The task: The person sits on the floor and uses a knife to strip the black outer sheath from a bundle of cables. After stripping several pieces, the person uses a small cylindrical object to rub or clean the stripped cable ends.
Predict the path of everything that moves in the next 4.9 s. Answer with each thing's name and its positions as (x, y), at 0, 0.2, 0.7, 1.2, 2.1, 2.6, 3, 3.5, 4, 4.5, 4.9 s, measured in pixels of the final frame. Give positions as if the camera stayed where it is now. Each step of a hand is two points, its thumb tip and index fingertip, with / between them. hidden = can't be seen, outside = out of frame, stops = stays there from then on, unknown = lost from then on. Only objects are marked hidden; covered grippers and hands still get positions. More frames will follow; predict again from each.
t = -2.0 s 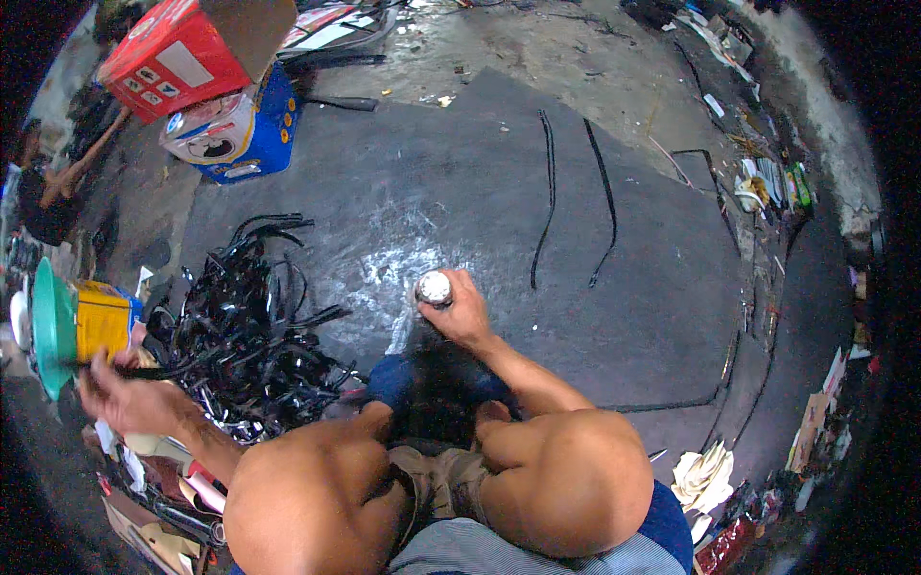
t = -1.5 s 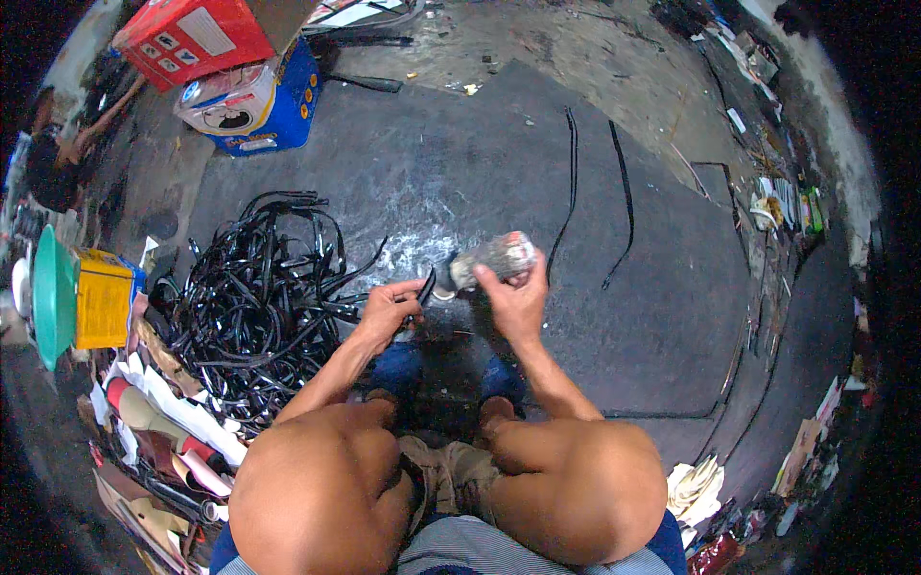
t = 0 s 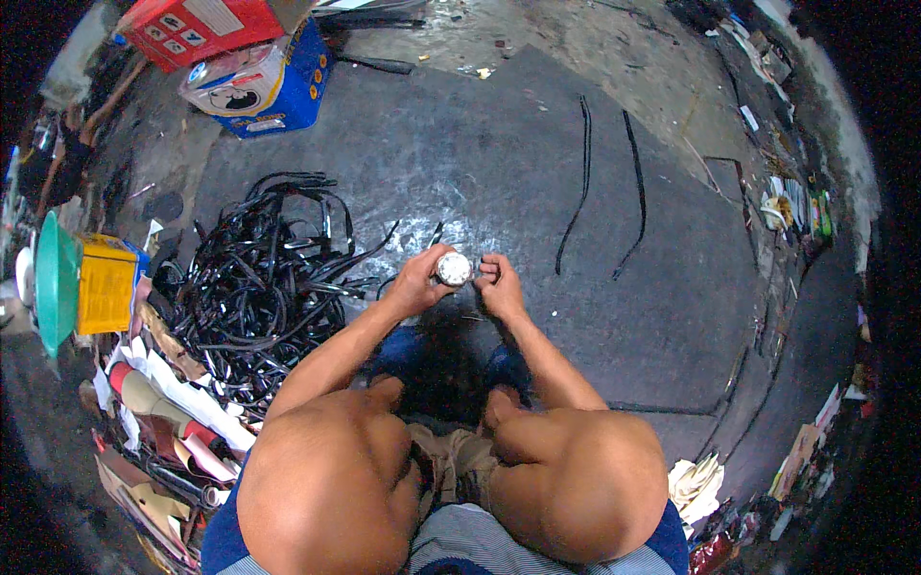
small bottle with white end: (453, 269) (455, 267) (454, 265) (461, 267) (465, 265) (473, 254) (521, 252) (455, 263) (458, 261) (468, 261) (461, 266)
glossy black strip: (476, 276) (475, 274) (531, 261) (630, 110) (540, 169) stops
glossy black strip: hidden hidden hidden hidden (399, 241) (423, 284) (455, 270) (468, 271) (481, 273) (638, 165) (575, 40)
left hand: (456, 285)/(457, 251) (459, 282)/(459, 252) (456, 281)/(453, 252) (431, 266)/(435, 231) (373, 255)/(387, 235) (427, 288)/(439, 268) (433, 281)/(435, 279) (448, 279)/(454, 245) (455, 283)/(454, 251) (460, 285)/(466, 249) (303, 177)/(305, 158)
right hand: (478, 276)/(484, 259) (476, 271)/(477, 261) (625, 249)/(637, 234) (732, 19)/(724, 9) (450, 282)/(473, 246) (461, 265)/(494, 237) (506, 259)/(534, 241) (455, 282)/(469, 249) (483, 266)/(490, 254) (788, 170)/(769, 112) outside

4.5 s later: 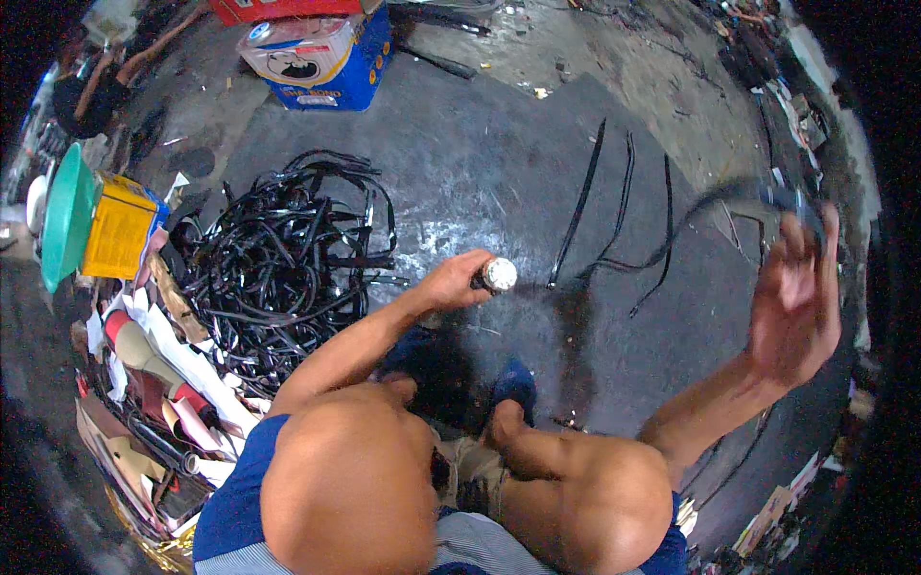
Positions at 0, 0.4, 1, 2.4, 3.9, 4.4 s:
small bottle with white end: (497, 275) (489, 278) (489, 278) (548, 271) (487, 276) (488, 280)
glossy black strip: (688, 218) (643, 85) (538, 170) stops
glossy black strip: hidden hidden (277, 129) (476, 279) (593, 278) (602, 73)
left hand: (484, 297)/(497, 263) (342, 161)/(347, 142) (283, 144)/(277, 138) (449, 274)/(446, 274) (487, 296)/(491, 266) (401, 188)/(383, 162)
right hand: (814, 249)/(807, 193) (734, 50)/(733, 41) (495, 299)/(513, 257) (539, 278)/(574, 254) (717, 286)/(724, 236) outside

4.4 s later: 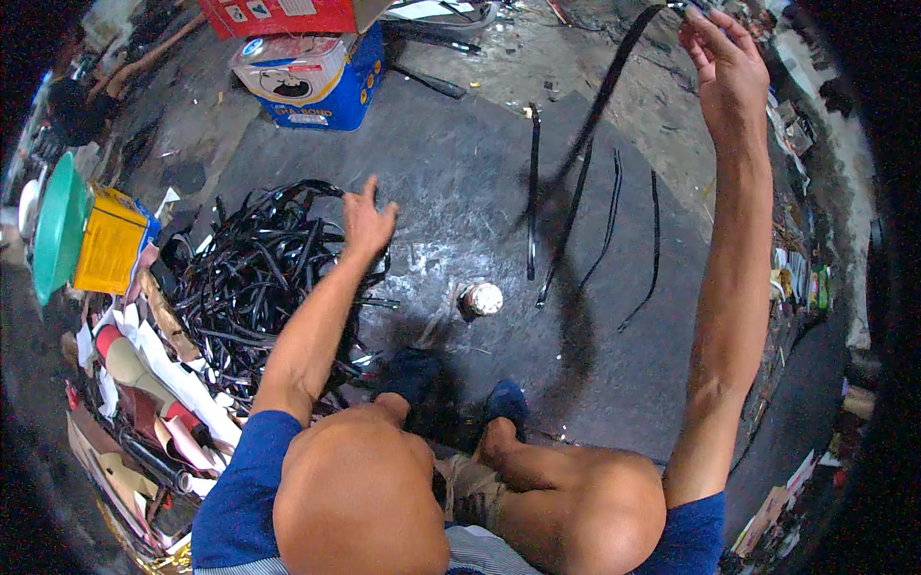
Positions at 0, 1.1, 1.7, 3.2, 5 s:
small bottle with white end: (481, 300) (483, 295) (549, 297) (480, 301) (511, 312)
glossy black strip: (600, 101) (497, 171) stops
glossy black strip: hidden (410, 329) (478, 283) (499, 309) (706, 317)
left hand: (396, 208)/(379, 182) (413, 269)/(429, 264) (457, 287)/(460, 277) (478, 322)/(484, 288) (390, 285)/(380, 280)
right hand: (699, 22)/(705, 17) (468, 313)/(490, 285) (558, 297)/(555, 291) (487, 311)/(499, 292) (676, 390)/(674, 397)

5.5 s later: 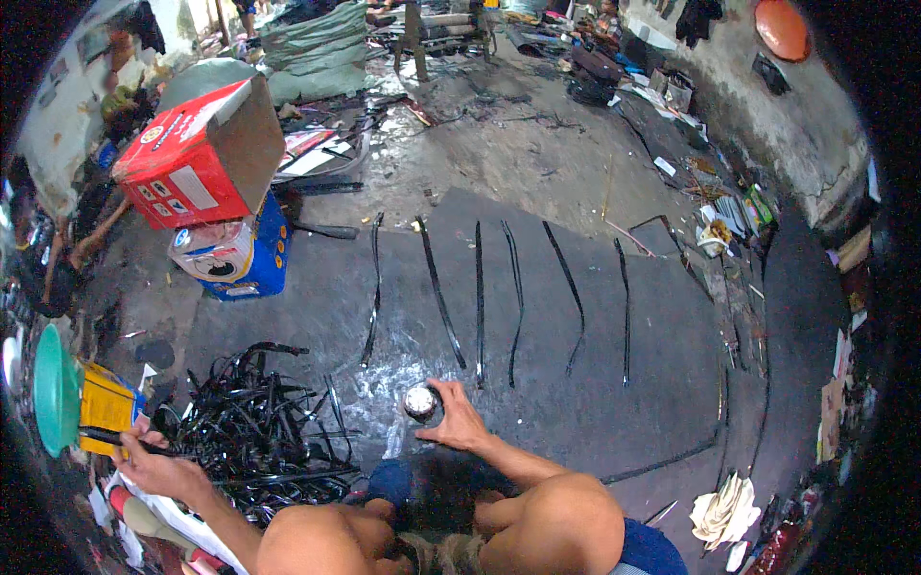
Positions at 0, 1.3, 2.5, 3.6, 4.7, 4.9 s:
small bottle with white end: (420, 402) (483, 376) (422, 398) (407, 405) (444, 377) (423, 384)
glossy black strip: (180, 456) (356, 436) (358, 405) (662, 239) (659, 328) (659, 328)
glossy black strip: hidden hidden hidden hidden (391, 403) (389, 423)
left hand: (131, 429)/(131, 424) (343, 450)/(351, 447) (423, 414)/(419, 389) (365, 403)/(347, 381) (387, 411)/(388, 397) (393, 418)/(400, 401)
right hand: (422, 430)/(435, 381) (469, 387)/(494, 364) (441, 402)/(441, 388) (743, 204)/(750, 206) (422, 385)/(447, 362) (409, 391)/(439, 358)

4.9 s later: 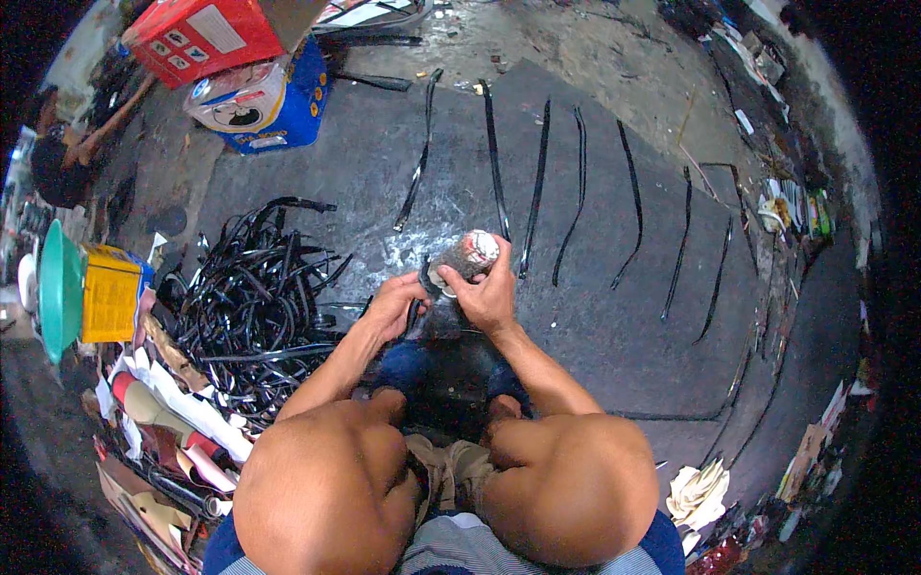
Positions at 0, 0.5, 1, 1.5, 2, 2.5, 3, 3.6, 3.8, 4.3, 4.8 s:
small bottle with white end: (465, 260) (523, 260) (455, 278) (464, 275) (458, 274) (457, 278) (457, 278) (464, 271) (506, 258) (498, 264) (486, 270)
glossy black strip: (419, 299) (450, 280) (368, 293) (485, 284) (569, 251) (733, 157) (673, 240) stops
glossy black strip: hidden hidden hidden hidden hidden hidden hidden (412, 255) (425, 273) (433, 303) (446, 283)
left hand: (423, 293)/(434, 275) (429, 284)/(430, 283) (450, 295)/(454, 259) (462, 294)/(462, 263) (457, 295)/(457, 261) (334, 277)/(326, 259) (200, 281)/(198, 279) (394, 266)/(395, 258) (425, 282)/(430, 267) (421, 318)/(443, 293) (430, 280)/(433, 280)
right hand: (450, 266)/(491, 234) (506, 268)/(546, 243) (461, 294)/(471, 252) (486, 279)/(496, 262) (748, 224)/(750, 198) (780, 175)/(784, 169) (632, 330)/(633, 329) (446, 285)/(472, 254) (495, 257)/(523, 247) (472, 280)/(508, 250) (467, 289)/(493, 251)

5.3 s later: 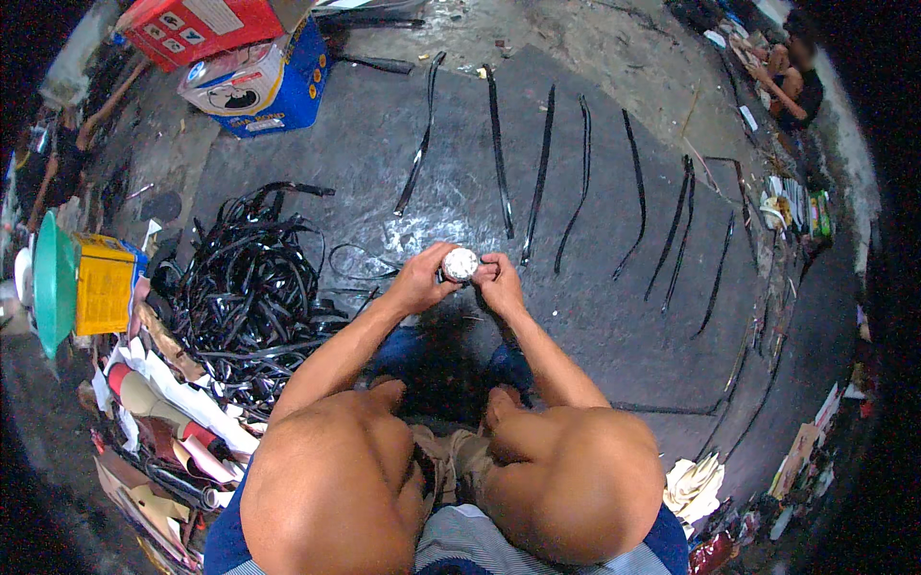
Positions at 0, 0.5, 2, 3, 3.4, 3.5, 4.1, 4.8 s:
small bottle with white end: (459, 264) (465, 266) (442, 267) (507, 237) (483, 246) (507, 253) (466, 264) (463, 265)
glossy black strip: (479, 273) (505, 263) (661, 225) stops
glossy black strip: hidden hidden hidden (431, 260) (418, 279) (428, 277) (441, 269) (482, 270)
left hand: (458, 285)/(459, 250) (454, 279)/(459, 253) (204, 257)/(202, 259) (428, 273)/(432, 255) (406, 287)/(431, 266) (413, 291)/(436, 269) (433, 276)/(432, 265) (463, 282)/(463, 251)
right hand: (473, 278)/(481, 258) (556, 264)/(573, 241) (629, 296)/(630, 302) (489, 238)/(515, 224) (464, 253)/(496, 232) (490, 259)/(520, 242) (456, 279)/(478, 247) (478, 267)/(482, 257)

